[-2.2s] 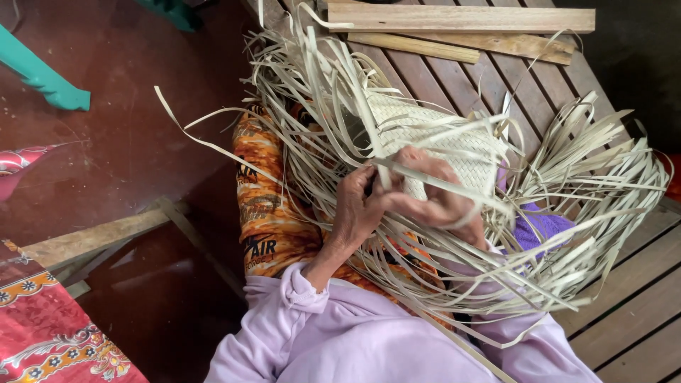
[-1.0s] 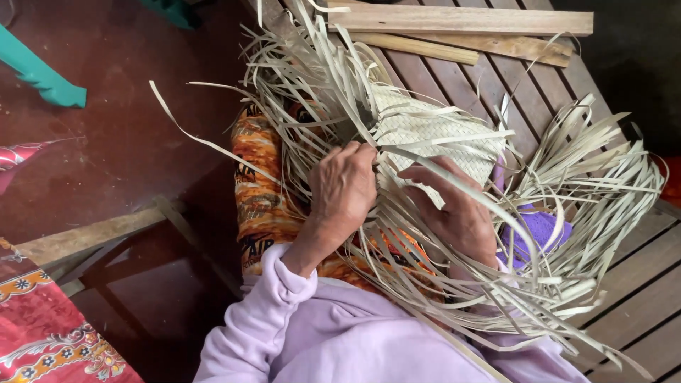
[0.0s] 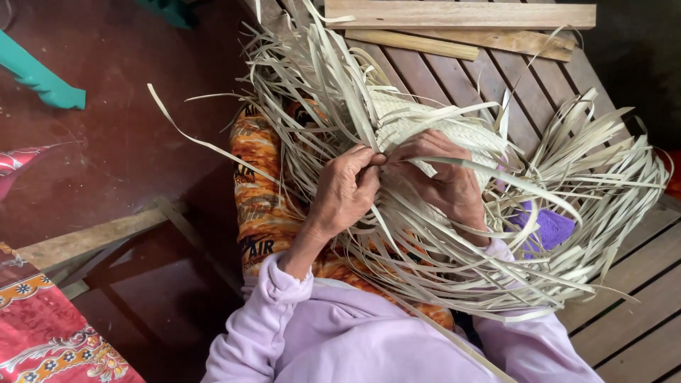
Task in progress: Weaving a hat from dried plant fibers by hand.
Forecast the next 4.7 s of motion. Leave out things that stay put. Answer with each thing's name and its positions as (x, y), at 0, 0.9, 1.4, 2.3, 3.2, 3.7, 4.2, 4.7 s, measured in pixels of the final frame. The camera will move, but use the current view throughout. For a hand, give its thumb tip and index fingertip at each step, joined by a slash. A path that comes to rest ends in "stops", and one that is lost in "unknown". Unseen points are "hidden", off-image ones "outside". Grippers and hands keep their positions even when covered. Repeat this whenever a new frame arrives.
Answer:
left hand: (374, 168)/(385, 165) (386, 166)/(390, 175) (404, 173)/(405, 175) (394, 173)/(398, 188) (384, 168)/(386, 181) (379, 163)/(386, 184) (374, 165)/(376, 178) (304, 160)/(313, 170)
right hand: (389, 163)/(385, 160) (405, 198)/(410, 197) (403, 156)/(403, 169) (420, 164)/(415, 158) (391, 160)/(390, 157) (398, 174)/(397, 176) (385, 197)/(383, 182) (388, 192)/(383, 183)

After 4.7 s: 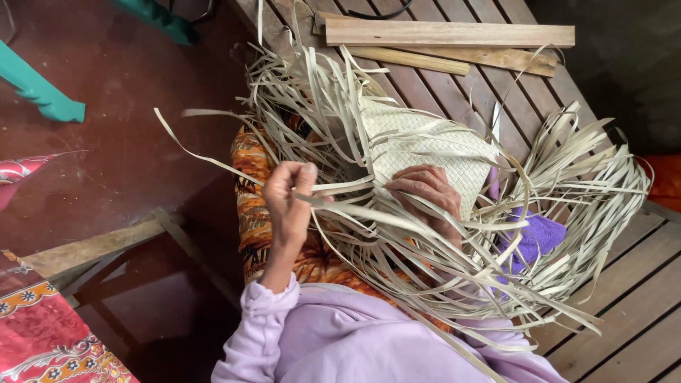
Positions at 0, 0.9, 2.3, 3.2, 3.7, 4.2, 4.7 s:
left hand: (312, 167)/(319, 177) (367, 228)/(343, 177) (336, 226)/(330, 229) (365, 194)/(367, 198) (370, 196)/(371, 199) (371, 202)/(362, 212) (363, 206)/(361, 214)
right hand: (392, 196)/(388, 187) (394, 184)/(390, 178) (395, 194)/(389, 182) (405, 209)/(404, 203) (466, 275)/(460, 254) (489, 365)/(472, 361) (379, 266)/(378, 223)

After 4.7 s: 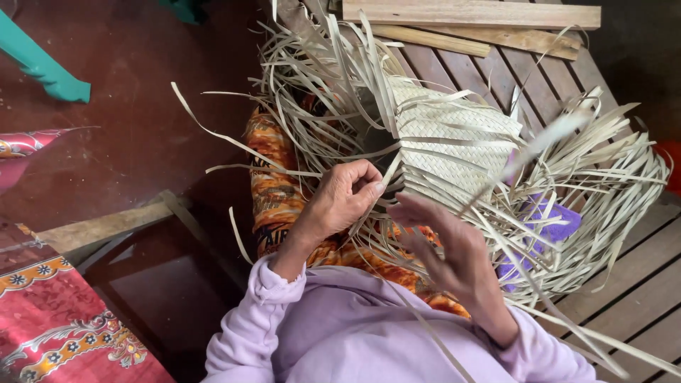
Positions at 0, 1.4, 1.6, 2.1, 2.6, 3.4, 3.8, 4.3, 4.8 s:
partly woven straw hat with loose fiber strands: (432, 146) (424, 130) (426, 130) (427, 129) (427, 128) (431, 130) (427, 128) (431, 129) (434, 129)
left hand: (382, 183)/(380, 191) (382, 191)/(380, 205) (383, 190)/(381, 206) (385, 192)/(380, 207) (377, 186)/(373, 202) (400, 161)/(414, 161) (402, 154)/(402, 164) (385, 159)/(384, 165) (360, 173)/(357, 182)
right hand: (402, 241)/(402, 197) (386, 185)/(385, 193) (387, 185)/(386, 194) (388, 189)/(387, 197) (388, 194)/(388, 200) (407, 189)/(406, 198) (403, 182)/(403, 189) (476, 185)/(469, 197) unknown

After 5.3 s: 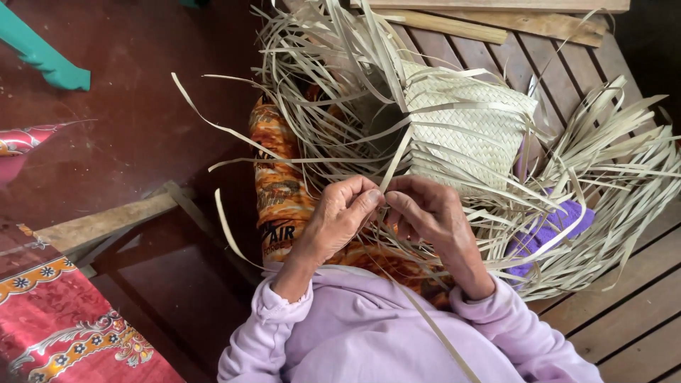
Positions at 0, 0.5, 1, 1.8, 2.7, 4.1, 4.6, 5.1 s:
left hand: (379, 192)/(384, 203) (380, 191)/(384, 206) (376, 193)/(377, 205) (404, 224)/(402, 230) (226, 337)/(252, 361) (407, 168)/(406, 165) (408, 167)/(412, 165) (411, 177)/(415, 167)
right hand: (390, 196)/(383, 195) (398, 207)/(393, 214) (660, 172)/(610, 177) (407, 191)/(406, 199) (432, 185)/(421, 179) (414, 262)/(414, 233) (411, 218)/(421, 183) (411, 213)/(417, 184)

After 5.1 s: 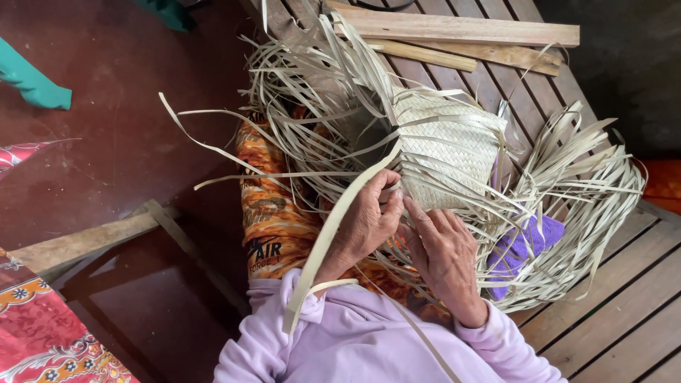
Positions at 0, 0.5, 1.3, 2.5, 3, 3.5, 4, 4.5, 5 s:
partly woven straw hat with loose fiber strands: (422, 149) (423, 150) (418, 150) (428, 162) (447, 162) (450, 161) (441, 159) stops
left hand: (399, 193)/(403, 185) (401, 190)/(402, 184) (401, 192)/(396, 188) (396, 160)/(400, 162) (412, 165)/(415, 165) (408, 168)/(414, 168) (403, 161)/(408, 159) (404, 165)/(411, 159) (400, 162)/(415, 154)
right hand: (401, 227)/(406, 200) (401, 227)/(415, 192) (476, 131)/(484, 111) (485, 147)/(478, 142) (490, 162)/(497, 147) (428, 167)/(429, 162) (431, 168)/(431, 156) (430, 116)/(431, 119) (413, 165)/(415, 158)

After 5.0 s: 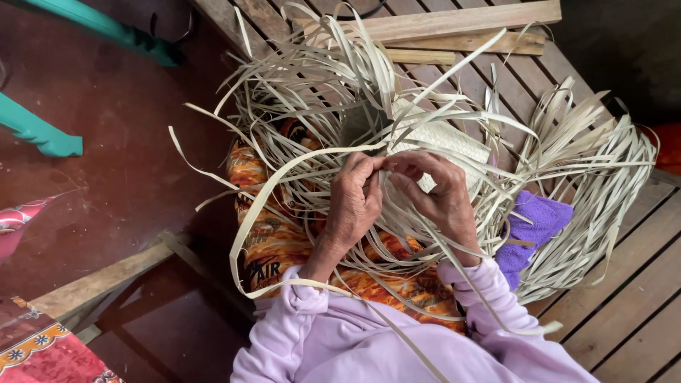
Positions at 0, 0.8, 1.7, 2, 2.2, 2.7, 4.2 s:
left hand: (376, 171)/(390, 162) (375, 172)/(374, 174) (371, 174)/(376, 181) (369, 173)/(372, 183) (369, 174)/(370, 184) (370, 174)/(365, 165) (373, 176)/(362, 167)
right hand: (385, 175)/(386, 168) (387, 192)/(387, 174) (399, 214)/(407, 196) (392, 219)/(402, 188) (389, 210)/(396, 188) (387, 192)/(390, 193) (387, 180)/(381, 171)

